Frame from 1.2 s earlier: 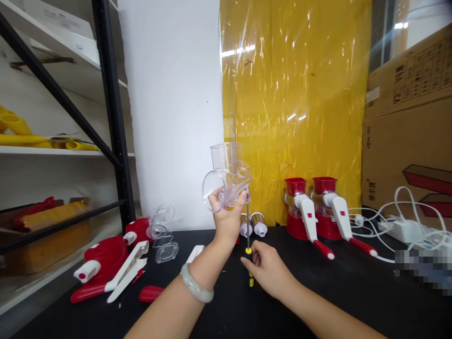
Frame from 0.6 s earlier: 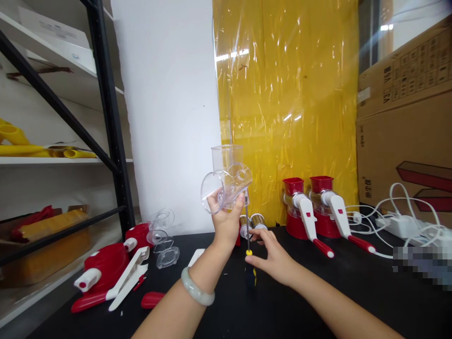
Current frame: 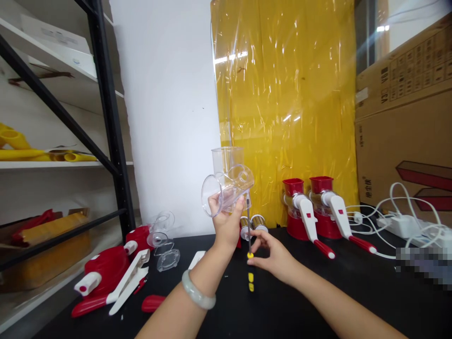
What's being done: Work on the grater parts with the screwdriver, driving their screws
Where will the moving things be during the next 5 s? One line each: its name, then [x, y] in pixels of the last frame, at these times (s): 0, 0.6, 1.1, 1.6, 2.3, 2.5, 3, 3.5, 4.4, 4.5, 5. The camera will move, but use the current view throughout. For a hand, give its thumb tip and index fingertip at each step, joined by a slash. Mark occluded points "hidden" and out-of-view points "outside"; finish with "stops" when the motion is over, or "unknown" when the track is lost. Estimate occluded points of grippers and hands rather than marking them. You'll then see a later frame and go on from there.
clear plastic grater housing: [228, 183] [230, 183] [230, 183] [229, 182] [203, 188] [207, 204] [234, 224] [231, 226] [226, 227] [226, 225] [184, 216]
yellow and black screwdriver: [250, 255] [252, 256] [254, 257] [253, 257] [251, 250] [263, 233] [261, 235] [257, 243] [260, 251] [262, 246] [252, 258]
left hand: [242, 197]/[226, 194] [244, 197]/[228, 194] [243, 198]/[228, 195] [242, 197]/[228, 195] [212, 198]/[203, 198] [214, 218]/[207, 213] [241, 239]/[232, 226] [240, 238]/[228, 231] [228, 231]/[238, 227] [229, 231]/[237, 228] [203, 224]/[197, 215]
right hand: [248, 264]/[247, 235] [250, 269]/[243, 241] [248, 276]/[248, 232] [250, 271]/[248, 231] [248, 258]/[248, 257] [260, 243]/[261, 242] [256, 234]/[254, 223] [250, 240]/[249, 228] [244, 255]/[250, 239] [252, 247]/[252, 244] [249, 261]/[257, 274]

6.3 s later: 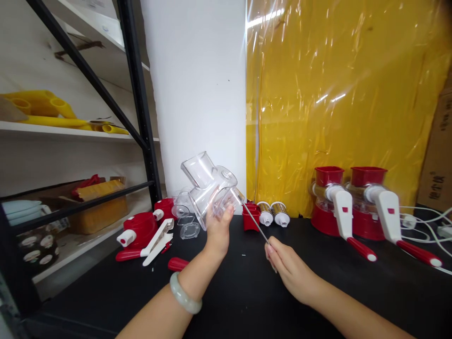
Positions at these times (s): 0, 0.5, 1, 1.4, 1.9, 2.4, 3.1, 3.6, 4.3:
clear plastic grater housing: [210, 189] [252, 164] [259, 159] [258, 159] [261, 159] stops
yellow and black screwdriver: [270, 244] [275, 236] [276, 239] stops
left hand: [229, 205]/[219, 191] [274, 192]/[256, 175] [278, 187]/[259, 172] [279, 187]/[260, 170] [282, 190]/[264, 171] [281, 191]/[263, 171] stops
right hand: [267, 246]/[272, 262] [274, 234]/[268, 250] [273, 255]/[266, 238] [275, 267]/[267, 225] [280, 253]/[269, 224] [270, 253]/[266, 224] [272, 247]/[267, 226] [272, 237]/[270, 234] [273, 252]/[268, 222]

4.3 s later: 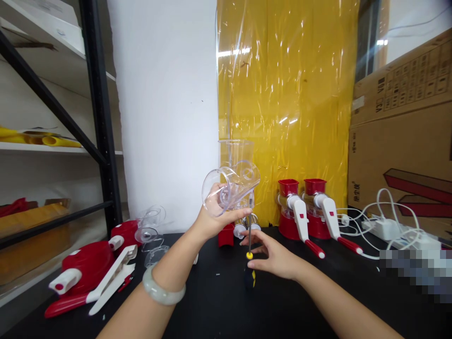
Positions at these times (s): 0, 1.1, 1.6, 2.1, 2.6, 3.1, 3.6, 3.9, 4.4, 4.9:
right hand: [246, 268]/[241, 237] [247, 269]/[245, 230] [251, 272]/[245, 227] [252, 263]/[244, 234] [251, 274]/[241, 248] [251, 277]/[245, 235] [254, 277]/[242, 236] [253, 276]/[243, 236] [248, 272]/[248, 261] [246, 270]/[246, 261]

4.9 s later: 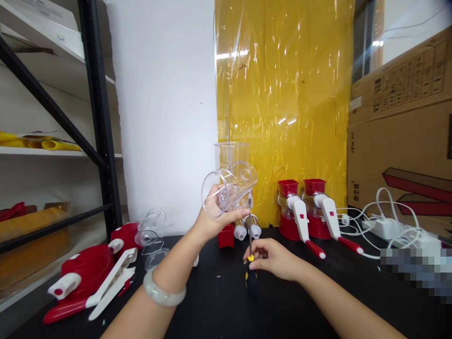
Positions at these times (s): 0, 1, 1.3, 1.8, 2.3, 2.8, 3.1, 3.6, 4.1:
right hand: [247, 272]/[247, 263] [248, 269]/[248, 253] [246, 269]/[245, 247] [248, 265]/[245, 236] [248, 259]/[245, 246] [248, 272]/[245, 238] [249, 277]/[244, 241] [251, 273]/[242, 239] [250, 278]/[243, 249]

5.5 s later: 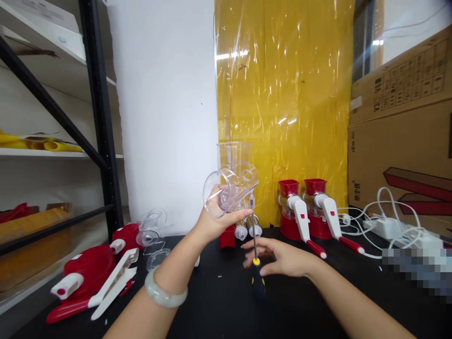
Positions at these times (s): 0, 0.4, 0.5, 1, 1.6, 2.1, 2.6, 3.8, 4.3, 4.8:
clear plastic grater housing: [232, 181] [232, 180] [233, 181] [234, 180] [232, 181] [233, 180] [231, 180] [223, 226] [236, 232] [242, 238]
yellow and black screwdriver: [256, 261] [256, 261] [255, 261] [256, 262] [257, 261] [258, 261] [258, 261] [281, 264] [292, 268] [292, 268]
left hand: [249, 212]/[232, 191] [249, 213]/[233, 191] [249, 214]/[233, 192] [250, 214]/[235, 190] [251, 214]/[235, 191] [250, 214]/[235, 191] [249, 212]/[235, 190] [232, 255]/[225, 239] [238, 263]/[237, 243] [244, 275]/[244, 249]
right hand: [258, 284]/[243, 253] [256, 286]/[242, 248] [257, 294]/[242, 243] [261, 294]/[241, 256] [260, 301]/[244, 250] [261, 295]/[240, 256] [256, 288]/[248, 272] [285, 276]/[284, 268] [250, 248]/[249, 216] [250, 251]/[250, 236]

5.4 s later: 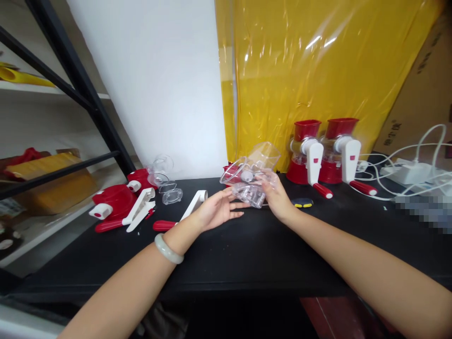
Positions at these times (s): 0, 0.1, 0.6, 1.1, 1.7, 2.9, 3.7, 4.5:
left hand: [232, 191]/[242, 189] [232, 191]/[243, 191] [233, 194]/[249, 190] [233, 192]/[248, 190] [233, 190]/[246, 187] [245, 203]/[242, 187] [242, 203]/[242, 188] [239, 202]/[240, 192]
right hand: [263, 181]/[259, 173] [262, 183]/[262, 172] [257, 189]/[266, 168] [253, 193]/[267, 171] [248, 196]/[268, 171] [252, 187]/[267, 172] [248, 193]/[262, 173] [250, 185]/[263, 171]

